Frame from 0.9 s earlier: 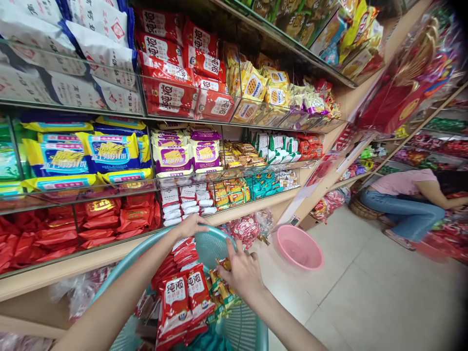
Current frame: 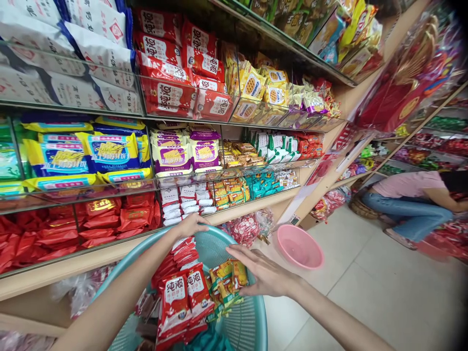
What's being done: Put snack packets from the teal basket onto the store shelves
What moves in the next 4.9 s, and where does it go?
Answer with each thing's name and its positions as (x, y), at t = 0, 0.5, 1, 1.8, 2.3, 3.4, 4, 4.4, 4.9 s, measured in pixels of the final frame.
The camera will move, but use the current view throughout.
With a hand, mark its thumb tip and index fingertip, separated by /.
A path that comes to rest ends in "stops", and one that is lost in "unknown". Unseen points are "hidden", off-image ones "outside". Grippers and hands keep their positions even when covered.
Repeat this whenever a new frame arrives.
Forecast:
teal plastic basket: (190, 300) (190, 299) (189, 296) (188, 293) (185, 306) (190, 272) (191, 270) (192, 262) (195, 251)
right hand: (243, 296)/(227, 249) (243, 299)/(226, 248) (252, 295)/(223, 252) (249, 307)/(227, 254) (275, 318)/(286, 277) unknown

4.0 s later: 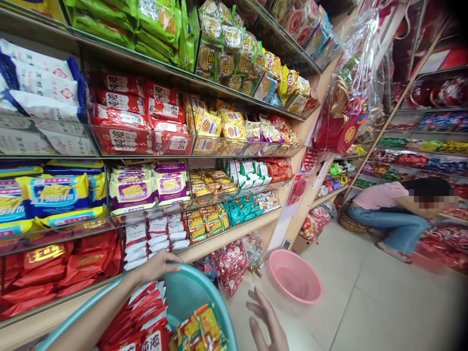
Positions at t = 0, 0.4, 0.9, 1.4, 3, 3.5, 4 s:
teal plastic basket: (150, 331) (153, 319) (160, 302) (155, 305) outside outside outside
left hand: (183, 269)/(185, 271) (182, 270)/(184, 272) (180, 271)/(182, 273) (179, 270)/(182, 272) (178, 276)/(183, 268) (167, 271)/(174, 268) outside/(74, 340)
right hand: (256, 318)/(256, 289) (237, 187)/(231, 176) (222, 177)/(210, 169) (220, 176)/(212, 172) unknown

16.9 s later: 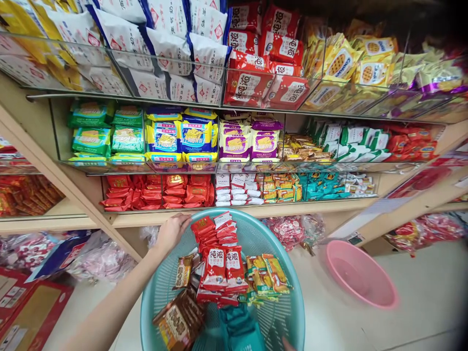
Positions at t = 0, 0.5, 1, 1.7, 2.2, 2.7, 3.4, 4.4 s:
teal plastic basket: (223, 291) (222, 269) (221, 264) (221, 269) (221, 272) (221, 272) (220, 274) (218, 280)

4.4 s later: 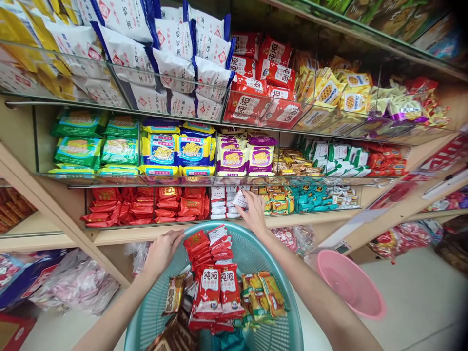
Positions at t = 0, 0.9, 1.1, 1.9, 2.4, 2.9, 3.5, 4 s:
small white snack packets: (241, 199) (248, 235) (248, 246) hidden hidden hidden hidden hidden
right hand: (238, 205)/(242, 192) (250, 243)/(245, 226) (250, 255)/(244, 238) (245, 264)/(235, 247) (241, 260)/(233, 247) (238, 253)/(232, 247) (243, 268)/(235, 249) (235, 312)/(226, 257)

